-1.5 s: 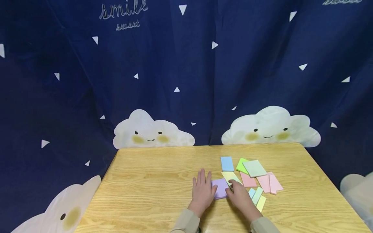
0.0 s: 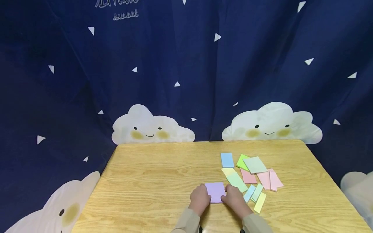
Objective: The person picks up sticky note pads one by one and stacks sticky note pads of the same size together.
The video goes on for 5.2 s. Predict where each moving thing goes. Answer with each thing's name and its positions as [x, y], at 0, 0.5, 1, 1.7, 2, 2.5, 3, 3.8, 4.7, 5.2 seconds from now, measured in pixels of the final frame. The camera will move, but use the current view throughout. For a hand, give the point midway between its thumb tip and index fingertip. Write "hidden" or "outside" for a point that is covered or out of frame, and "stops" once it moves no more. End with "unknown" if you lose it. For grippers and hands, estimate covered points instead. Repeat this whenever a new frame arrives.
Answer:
purple square sticky note pads: [215, 192] [211, 196] [209, 199] stops
narrow yellow sticky note pad: [260, 203] [260, 203] [260, 203] [260, 203] [260, 203] [260, 203] [260, 203] [260, 203] [272, 209] [272, 209]
left hand: [208, 194] [204, 196] [202, 200] stops
right hand: [226, 195] [222, 199] [220, 201] [225, 196] [231, 194] [250, 194] [266, 203] [265, 206] [275, 208] [273, 206]

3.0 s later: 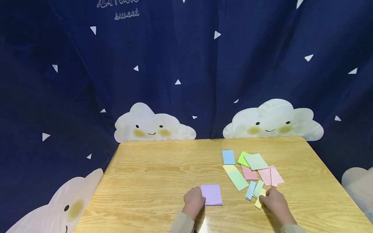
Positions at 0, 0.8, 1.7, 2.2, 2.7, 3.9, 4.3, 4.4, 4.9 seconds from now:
narrow yellow sticky note pad: [261, 199] [261, 199] [273, 204] [273, 204] [275, 206] [275, 204] [275, 203] [274, 203] [268, 199]
right hand: [267, 198] [266, 202] [275, 203] [273, 202] [276, 204] unknown

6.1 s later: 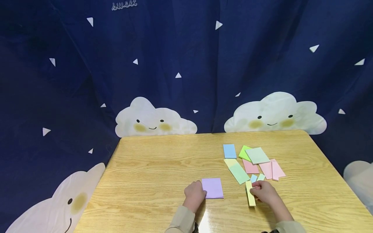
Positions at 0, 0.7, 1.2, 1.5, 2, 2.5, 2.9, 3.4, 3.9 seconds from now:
narrow yellow sticky note pad: [251, 194] [241, 198] [234, 202] [231, 204] stops
right hand: [253, 189] [244, 194] [237, 198] [235, 200] [234, 201] [234, 202] [234, 201] [238, 195] [246, 188]

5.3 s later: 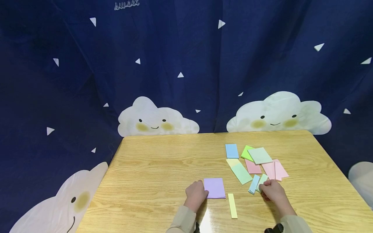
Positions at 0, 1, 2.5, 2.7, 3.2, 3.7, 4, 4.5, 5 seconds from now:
narrow pale green sticky note pad: [262, 183] [261, 183] [270, 188] [270, 188] [270, 190] [269, 191] [269, 192] stops
right hand: [264, 187] [264, 187] [272, 191] [272, 191] [273, 192] [272, 193] [272, 194] [274, 194] [275, 192]

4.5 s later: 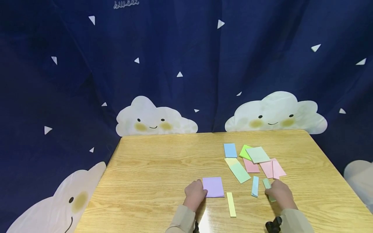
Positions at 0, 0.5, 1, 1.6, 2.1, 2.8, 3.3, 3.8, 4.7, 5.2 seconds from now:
narrow pale green sticky note pad: [269, 190] [270, 189] [271, 188] [268, 186] [265, 183] [255, 183] [247, 189] [241, 193] [233, 202] [231, 203]
right hand: [272, 193] [273, 191] [276, 190] [271, 186] [268, 184] [257, 184] [250, 188] [244, 193] [236, 202] [235, 204]

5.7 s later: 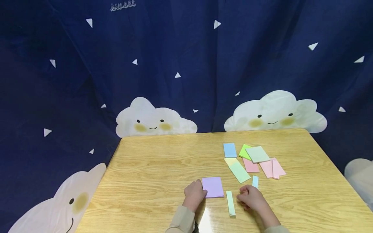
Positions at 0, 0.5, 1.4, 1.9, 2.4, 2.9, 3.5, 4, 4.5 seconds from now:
right hand: [240, 195] [250, 186] [262, 184] [264, 185] [260, 188] [259, 189] [258, 190] [256, 191] [259, 187]

